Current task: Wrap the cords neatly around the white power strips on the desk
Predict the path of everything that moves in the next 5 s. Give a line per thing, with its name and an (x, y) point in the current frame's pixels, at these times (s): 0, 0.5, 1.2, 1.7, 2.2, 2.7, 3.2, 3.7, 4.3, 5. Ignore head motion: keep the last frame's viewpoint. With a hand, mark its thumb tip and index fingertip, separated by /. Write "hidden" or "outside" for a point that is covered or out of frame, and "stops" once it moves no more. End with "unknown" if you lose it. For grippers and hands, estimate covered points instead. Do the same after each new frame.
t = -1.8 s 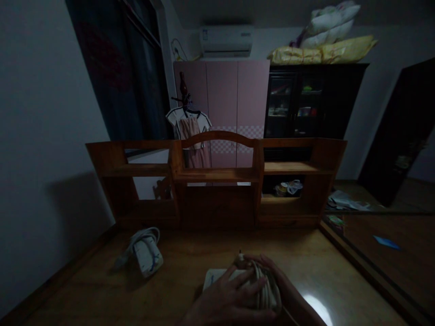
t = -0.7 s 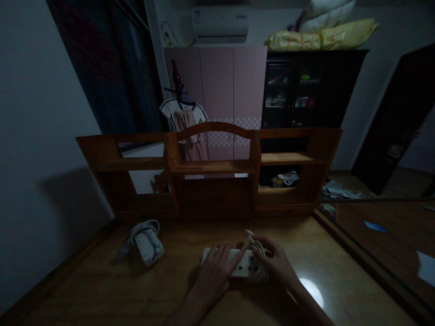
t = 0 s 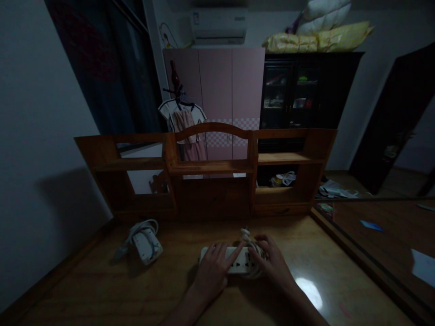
white power strip with cream cord: (231, 261) (231, 261) (208, 232) (207, 232) (215, 236) (230, 262) (235, 266) (201, 232) (213, 238) (222, 244)
left hand: (220, 272)/(242, 243) (220, 273)/(241, 244) (213, 238)/(202, 222) (214, 237)/(202, 223) (219, 243)/(208, 225) (227, 269)/(228, 241) (235, 277)/(236, 246) (209, 237)/(201, 226) (216, 245)/(207, 228) (221, 252)/(218, 231)
right hand: (253, 250)/(250, 247) (252, 251)/(249, 243) (271, 235)/(266, 243) (272, 235)/(274, 225) (273, 240)/(277, 221) (255, 255)/(249, 236) (265, 251)/(259, 238) (255, 253)/(246, 245) (261, 253)/(249, 238) (251, 261)/(240, 249)

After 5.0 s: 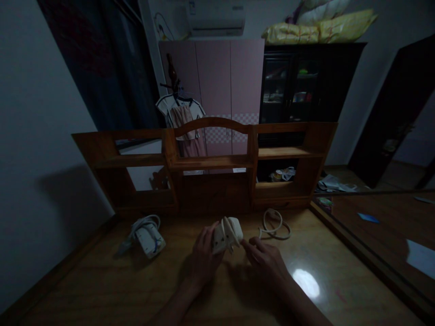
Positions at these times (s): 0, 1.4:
right hand: (252, 252)/(241, 241) (265, 236)/(263, 237)

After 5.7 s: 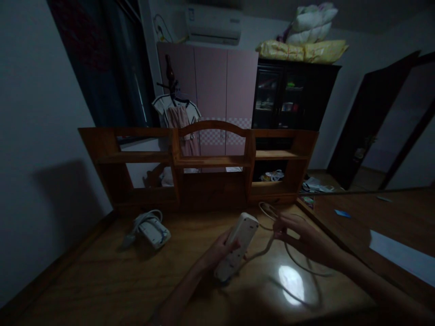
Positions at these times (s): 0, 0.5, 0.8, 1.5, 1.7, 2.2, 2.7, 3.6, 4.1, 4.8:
white power strip with cream cord: (236, 248) (239, 266) (234, 248) (224, 239) (220, 235) (217, 217) (210, 219) (229, 229) (223, 223) (223, 220)
left hand: (240, 242)/(242, 230) (244, 255)/(254, 254) (233, 231)/(244, 236) (226, 220)/(231, 220) (223, 217)/(225, 217) (221, 221)/(216, 212) (211, 222)/(216, 208) (228, 233)/(238, 227) (221, 227)/(227, 216) (220, 228)/(225, 212)
right hand: (277, 235)/(277, 237) (252, 214)/(253, 216) (241, 211)/(241, 223) (239, 217)/(236, 213) (240, 223)/(234, 211) (243, 227)/(234, 217) (236, 229)/(234, 229) (246, 215)/(243, 214) (237, 220)/(231, 216) (231, 226)/(232, 219)

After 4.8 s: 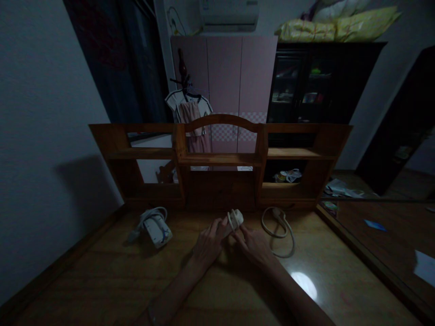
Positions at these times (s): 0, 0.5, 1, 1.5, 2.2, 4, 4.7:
white power strip with cream cord: (226, 227) (225, 226) (218, 219) (209, 212) (221, 232) (225, 223) (214, 219)
left hand: (222, 235)/(228, 219) (224, 234)/(225, 213) (221, 224)/(214, 206) (208, 222)/(210, 202) (219, 237)/(231, 219) (225, 232)/(224, 213) (211, 227)/(211, 212)
right hand: (234, 235)/(236, 226) (233, 234)/(233, 226) (237, 234)/(235, 231) (240, 236)/(240, 237) (242, 235)/(246, 236) (243, 231)/(237, 225) (234, 241)/(235, 241)

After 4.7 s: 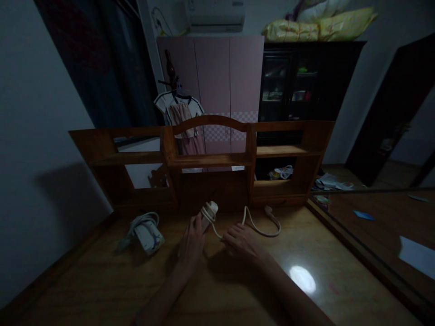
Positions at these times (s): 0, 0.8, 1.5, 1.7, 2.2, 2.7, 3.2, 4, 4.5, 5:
white power strip with cream cord: (205, 221) (216, 231) (222, 249) (227, 256) (234, 266) (226, 244) (204, 221) (216, 233) (217, 241) (223, 249)
left hand: (203, 230)/(202, 214) (220, 239)/(218, 223) (230, 263)/(232, 244) (235, 271)/(237, 251) (235, 271)/(241, 262) (229, 255)/(227, 231) (211, 224)/(200, 208) (224, 250)/(219, 218) (222, 250)/(226, 227) (227, 255)/(231, 239)
right hand: (226, 242)/(226, 242) (226, 241)/(229, 240) (232, 247)/(244, 238) (235, 233)/(247, 239) (233, 226)/(240, 243) (233, 235)/(232, 236) (229, 240)/(232, 243) (225, 245)/(231, 244) (234, 243)/(241, 237) (240, 235)/(249, 232)

